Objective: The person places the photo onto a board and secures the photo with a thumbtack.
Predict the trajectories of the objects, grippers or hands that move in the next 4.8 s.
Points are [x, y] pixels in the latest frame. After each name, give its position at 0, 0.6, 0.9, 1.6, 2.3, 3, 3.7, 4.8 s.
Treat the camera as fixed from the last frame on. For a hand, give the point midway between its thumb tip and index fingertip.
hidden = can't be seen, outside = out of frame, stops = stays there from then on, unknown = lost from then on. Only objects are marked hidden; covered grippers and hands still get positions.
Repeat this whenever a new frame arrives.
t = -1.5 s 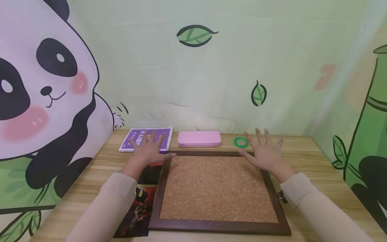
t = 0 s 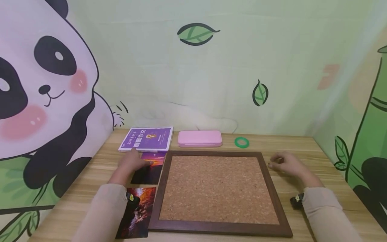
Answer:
purple sunset photo: [149, 168] [149, 168] [150, 165] [149, 151] [175, 160] [193, 177] [193, 181] [193, 182]
small metal thumbtack: [270, 163] [269, 163] [269, 163] [268, 163] [268, 157] [262, 153] [225, 150] [195, 165]
left hand: [148, 154] [150, 159] [148, 150] [144, 135] [163, 146] [181, 160] [185, 161] [185, 163]
right hand: [261, 159] [260, 159] [260, 159] [260, 159] [260, 154] [254, 150] [220, 148] [192, 161]

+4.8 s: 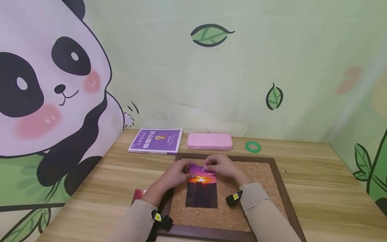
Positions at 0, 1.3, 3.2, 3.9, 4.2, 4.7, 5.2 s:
left hand: [194, 166] [193, 167] [194, 168] [194, 168] [194, 168] [192, 166] [166, 164]

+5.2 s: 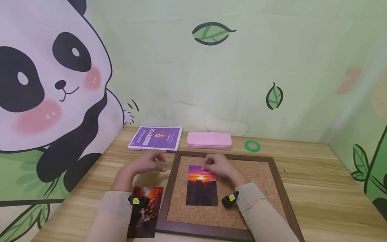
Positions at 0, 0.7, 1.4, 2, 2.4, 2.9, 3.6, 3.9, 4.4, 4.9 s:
red autumn stream photo: [146, 212] [150, 200] [152, 185] stops
left hand: [166, 162] [155, 173] [151, 167] stops
right hand: [201, 162] [201, 162] [205, 159] [239, 156] [276, 155] [280, 162] [280, 162] [278, 164] stops

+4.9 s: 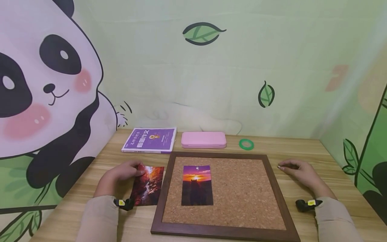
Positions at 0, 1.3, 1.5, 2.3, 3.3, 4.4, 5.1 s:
red autumn stream photo: [148, 186] [160, 155] [187, 151] [236, 182] [233, 184] [230, 184] [230, 185]
small metal thumbtack: [279, 167] [278, 167] [278, 166] [278, 165] [278, 165] [267, 155] [226, 166]
left hand: [147, 168] [155, 136] [174, 135] [221, 162] [216, 163] [214, 162] [217, 165]
right hand: [271, 162] [269, 162] [270, 161] [270, 160] [270, 160] [260, 152] [222, 161]

